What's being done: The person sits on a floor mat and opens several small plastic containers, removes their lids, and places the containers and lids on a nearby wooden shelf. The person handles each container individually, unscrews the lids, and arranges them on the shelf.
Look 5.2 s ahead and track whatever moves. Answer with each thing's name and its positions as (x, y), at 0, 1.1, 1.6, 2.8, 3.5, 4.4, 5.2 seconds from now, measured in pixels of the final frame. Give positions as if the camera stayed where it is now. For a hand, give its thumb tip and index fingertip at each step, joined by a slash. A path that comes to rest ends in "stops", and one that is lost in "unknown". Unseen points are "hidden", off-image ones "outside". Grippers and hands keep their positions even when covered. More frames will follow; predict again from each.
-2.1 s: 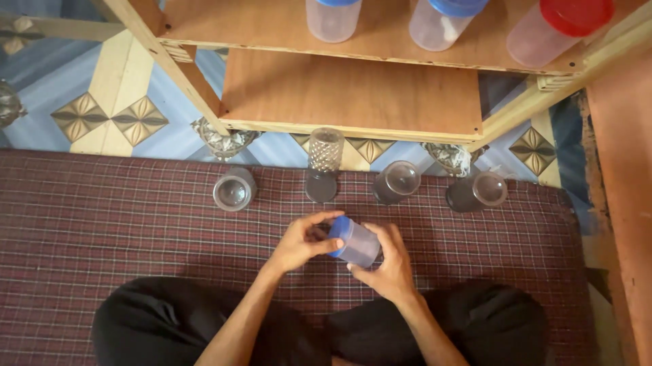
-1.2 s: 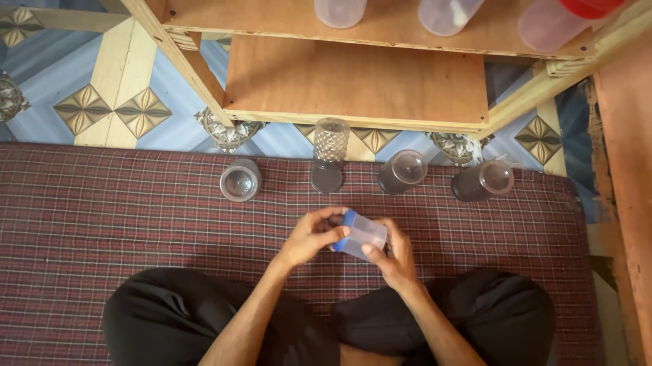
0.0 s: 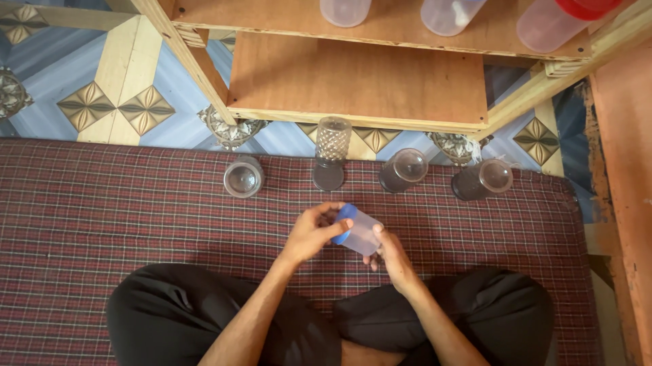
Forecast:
small clear plastic container with blue lid: (358, 230) (361, 233) (361, 234) (355, 233) (356, 244) (361, 255) (379, 236)
left hand: (348, 223)/(347, 208) (352, 226)/(353, 211) (350, 235)/(354, 209) (363, 229)/(353, 209) (369, 252)/(357, 226) (369, 267)/(361, 229) (362, 259)/(356, 228)
right hand: (380, 225)/(362, 243) (375, 231)/(362, 233) (376, 231)/(362, 234) (341, 252)/(365, 217) (345, 273)/(348, 237) (356, 277)/(349, 252) (358, 250)/(371, 225)

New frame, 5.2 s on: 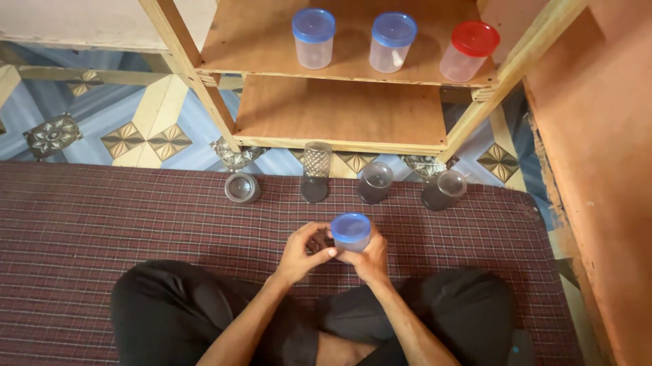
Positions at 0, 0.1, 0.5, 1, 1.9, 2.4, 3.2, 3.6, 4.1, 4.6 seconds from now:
small clear plastic container with blue lid: (351, 235) (352, 231) (341, 233) (317, 236) (342, 232) (326, 250) (328, 236) (324, 230) (315, 228) (312, 243)
left hand: (336, 253)/(332, 229) (336, 251)/(332, 225) (343, 246)/(332, 222) (283, 244)/(294, 213) (321, 227)/(311, 211) (327, 230)/(316, 213) (322, 246)/(316, 228) (322, 246)/(310, 224) (279, 205)/(274, 198) (299, 210)/(291, 200)
right hand: (334, 247)/(346, 227) (334, 246)/(341, 228) (351, 235)/(349, 223) (322, 264)/(315, 234) (338, 304)/(337, 275) (337, 307)/(337, 275) (337, 247)/(341, 216) (341, 259)/(329, 229) (367, 281)/(350, 250) (361, 265)/(356, 230)

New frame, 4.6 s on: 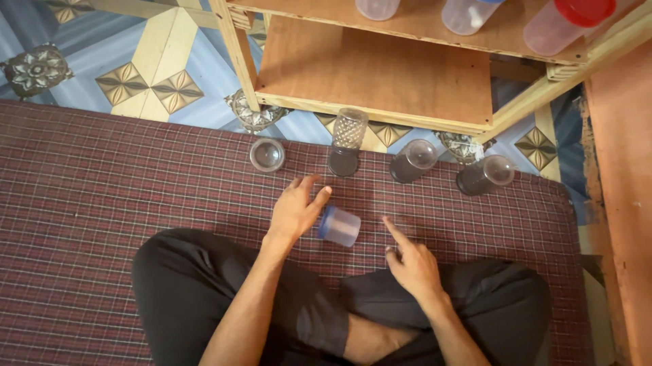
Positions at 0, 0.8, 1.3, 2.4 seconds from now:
small clear plastic container with blue lid: (339, 226) (342, 221) (348, 220) (356, 203)
left hand: (329, 189)/(318, 175) (344, 222)/(329, 196) (335, 198)/(313, 185) (325, 190)/(307, 184)
right hand: (389, 253)/(386, 215) (348, 252)/(350, 213) (360, 257)/(353, 216) (399, 250)/(393, 226)

